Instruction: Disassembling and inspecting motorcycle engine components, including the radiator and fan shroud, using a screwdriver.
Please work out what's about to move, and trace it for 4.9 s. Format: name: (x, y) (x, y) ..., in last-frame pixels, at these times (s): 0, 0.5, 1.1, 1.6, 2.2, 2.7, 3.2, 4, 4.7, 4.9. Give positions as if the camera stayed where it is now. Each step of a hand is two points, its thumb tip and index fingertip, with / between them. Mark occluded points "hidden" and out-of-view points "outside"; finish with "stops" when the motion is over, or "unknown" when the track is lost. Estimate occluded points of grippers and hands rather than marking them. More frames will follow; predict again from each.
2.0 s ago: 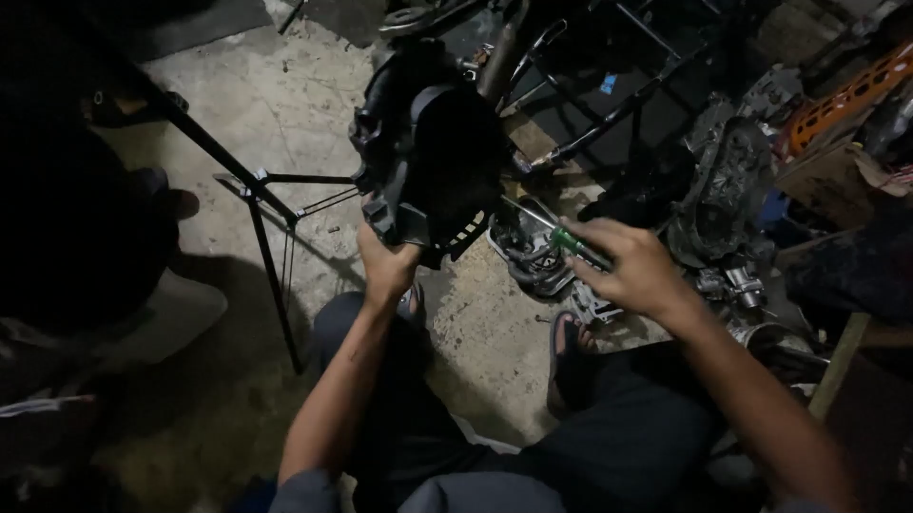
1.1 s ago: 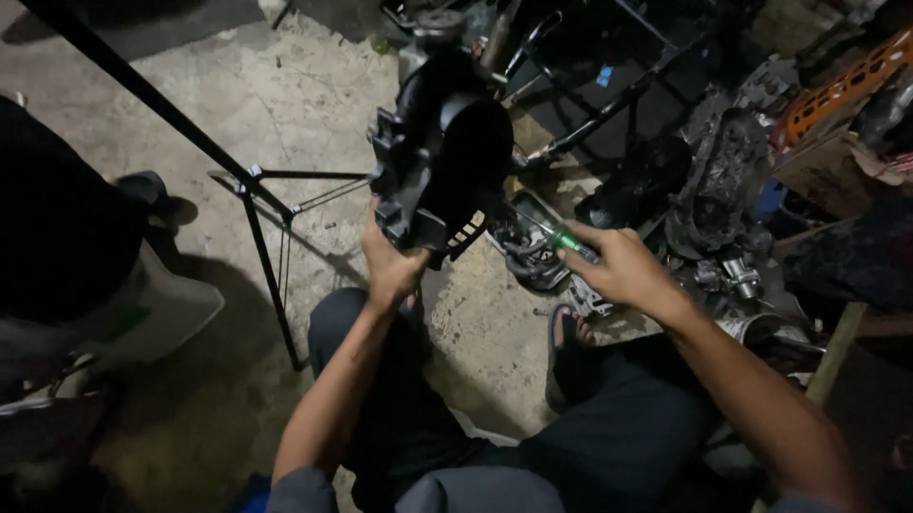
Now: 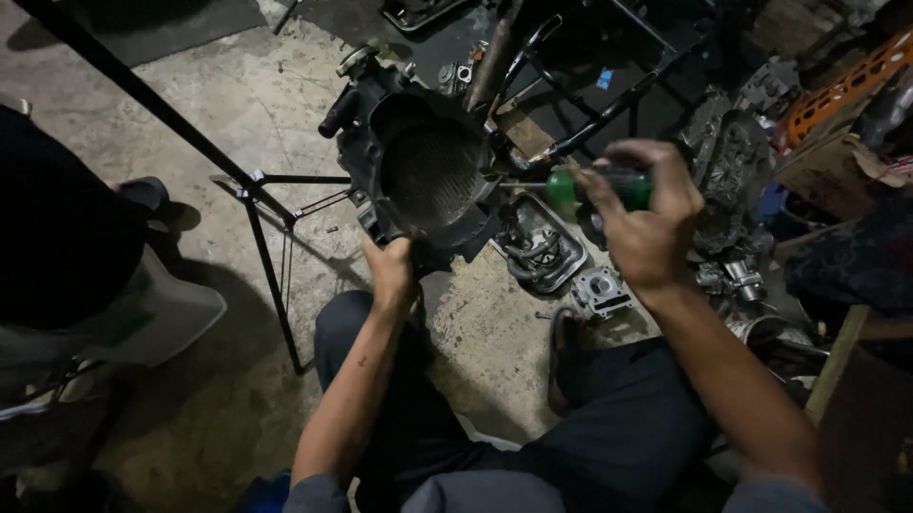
black radiator with fan shroud: (421, 168) (426, 177) (431, 181) (430, 182) (428, 180) (432, 179) (434, 183) stops
green-handled screwdriver: (573, 187) (587, 181) (578, 187) (570, 187) (573, 184) (563, 188) (554, 188) (552, 182) stops
right hand: (584, 167)/(612, 149) (613, 166)/(630, 161) (599, 169)/(616, 164) (587, 174)/(605, 167) (595, 163)/(612, 161) (583, 188)/(599, 142) (569, 192)/(570, 169) (569, 181)/(573, 156) (557, 170)/(582, 140) (562, 171)/(575, 143)

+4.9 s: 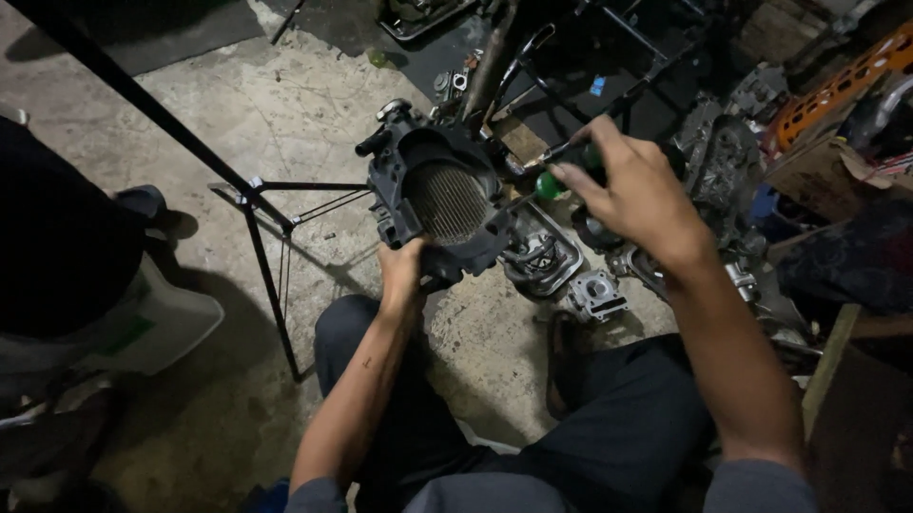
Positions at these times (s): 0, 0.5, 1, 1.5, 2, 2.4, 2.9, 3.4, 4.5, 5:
black radiator with fan shroud: (439, 195) (443, 198) (447, 200) (448, 201) (442, 201) (424, 205) (387, 209) stops
green-handled screwdriver: (551, 184) (549, 190) (552, 193) (555, 188) (553, 176) (515, 179) (474, 165) (465, 179) (470, 174) (479, 162)
left hand: (432, 236)/(408, 237) (430, 241)/(413, 239) (432, 239)/(416, 240) (436, 236)/(420, 236) (429, 235)/(415, 237) (414, 238)/(403, 235) (378, 246)/(377, 248) stops
right hand: (562, 178)/(575, 150) (552, 184)/(572, 158) (572, 196)/(567, 177) (561, 174)/(576, 145) (567, 167)/(565, 124) (524, 156)/(519, 130) (467, 124)/(502, 107) (488, 166)/(463, 143) (480, 162)/(469, 132) (469, 133)/(515, 105)

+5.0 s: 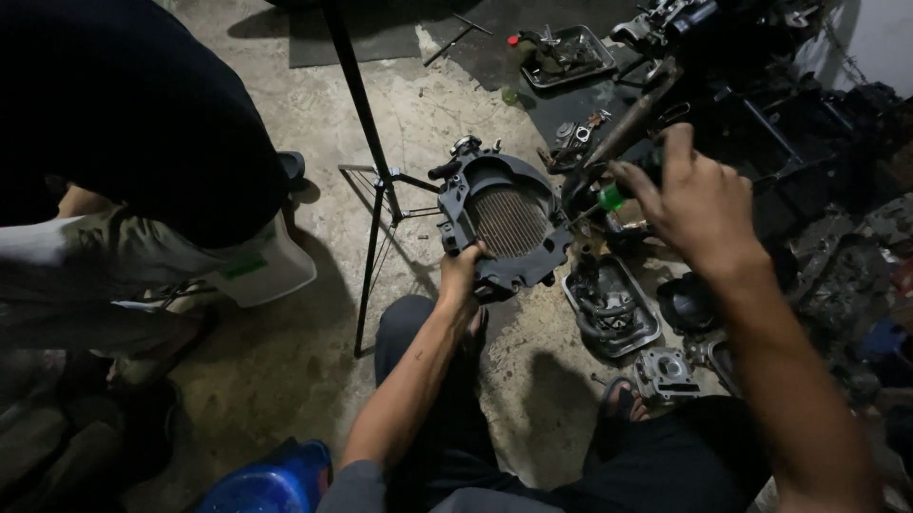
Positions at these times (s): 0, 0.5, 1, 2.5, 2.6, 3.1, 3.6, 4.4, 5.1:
right hand: (615, 168)/(663, 155) (625, 204)/(614, 180) (613, 186)/(631, 127) (607, 172)/(651, 151) (608, 175)/(658, 177) (615, 186)/(639, 177) (625, 203)/(621, 183) (619, 203)/(614, 176) (618, 181)/(648, 170)

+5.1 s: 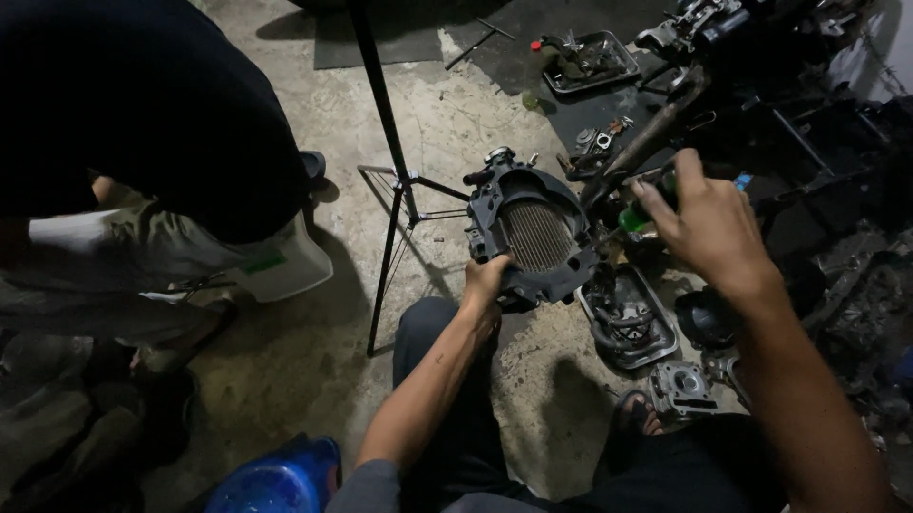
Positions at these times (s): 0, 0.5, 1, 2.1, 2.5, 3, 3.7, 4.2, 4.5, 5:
black radiator with fan shroud: (531, 232) (529, 233) (537, 235) (552, 233) (555, 236) (547, 236) (544, 234) (545, 234) (545, 235) (534, 236)
green-handled screwdriver: (633, 218) (636, 221) (644, 223) (668, 230) (668, 225) (652, 229) (657, 225) (667, 224) (659, 224) (637, 218)
left hand: (511, 257)/(512, 270) (510, 259)/(508, 269) (515, 260)/(514, 267) (534, 256)/(508, 256) (533, 262)/(529, 262) (530, 262)/(530, 262) (534, 254)/(515, 255) (531, 262)/(517, 262) (533, 256)/(515, 255) (515, 262)/(504, 258)
right hand: (640, 193)/(672, 184) (656, 217)/(649, 177) (657, 204)/(664, 190) (706, 240)/(683, 196) (677, 209)/(705, 168) (662, 224)/(671, 203) (668, 209)/(690, 178) (673, 200)/(712, 177) (671, 216)/(676, 186) (634, 194)/(658, 170)

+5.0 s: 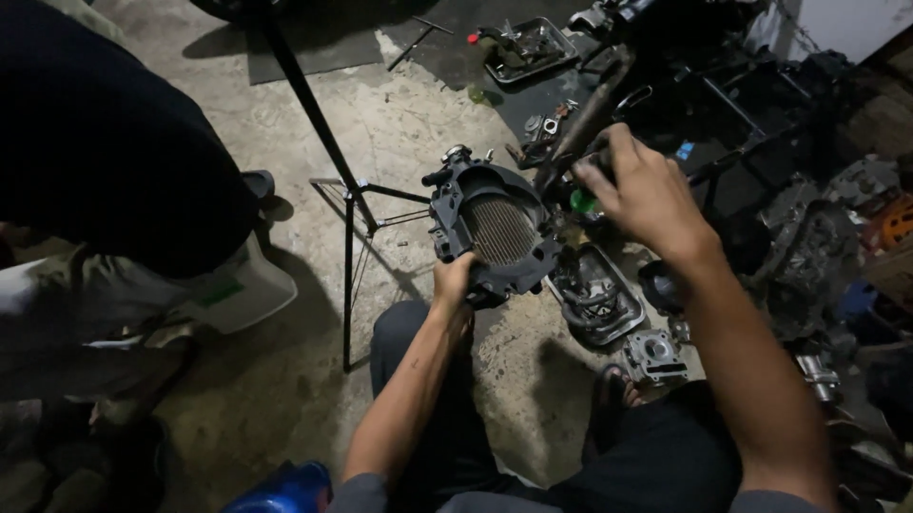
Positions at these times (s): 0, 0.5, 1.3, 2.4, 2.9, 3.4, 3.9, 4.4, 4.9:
green-handled screwdriver: (583, 200) (581, 200) (605, 200) (602, 192) (602, 191) (608, 196) hidden hidden hidden
left hand: (478, 257)/(467, 254) (474, 256)/(472, 261) (488, 254)/(485, 257) (485, 250)/(472, 244) (490, 249)/(474, 247) (483, 240)/(471, 242) (500, 246)/(480, 247) (496, 252)/(486, 250) (512, 255)/(496, 250)
right hand: (577, 177)/(597, 150) (583, 183)/(591, 149) (601, 169)/(639, 159) (599, 175)/(640, 140) (601, 182)/(614, 138) (581, 197)/(597, 201) (559, 228)/(573, 235) (568, 238)/(573, 235) (570, 240)/(580, 247)

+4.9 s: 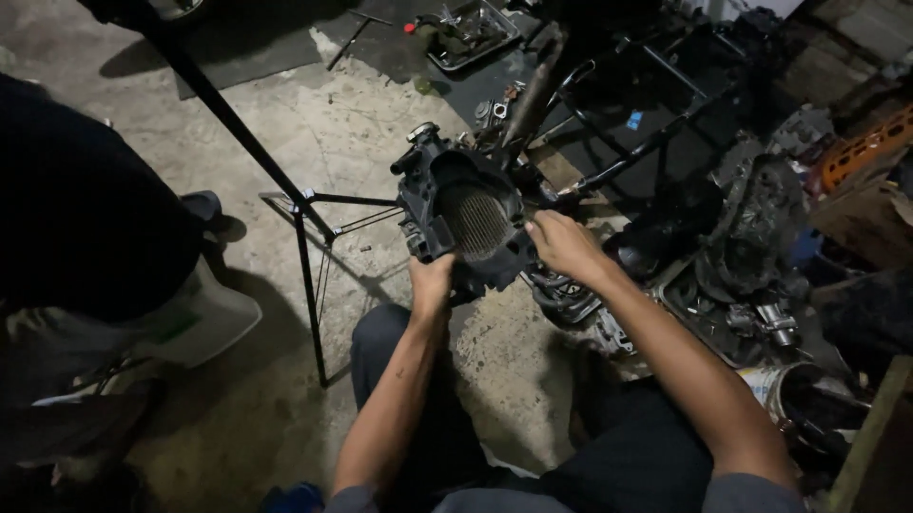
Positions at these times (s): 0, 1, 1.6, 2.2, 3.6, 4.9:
right hand: (526, 228)/(537, 233) (537, 243)/(542, 230) (534, 235)/(545, 238) (524, 233)/(539, 238) (530, 231)/(544, 235) (579, 209)/(582, 205)

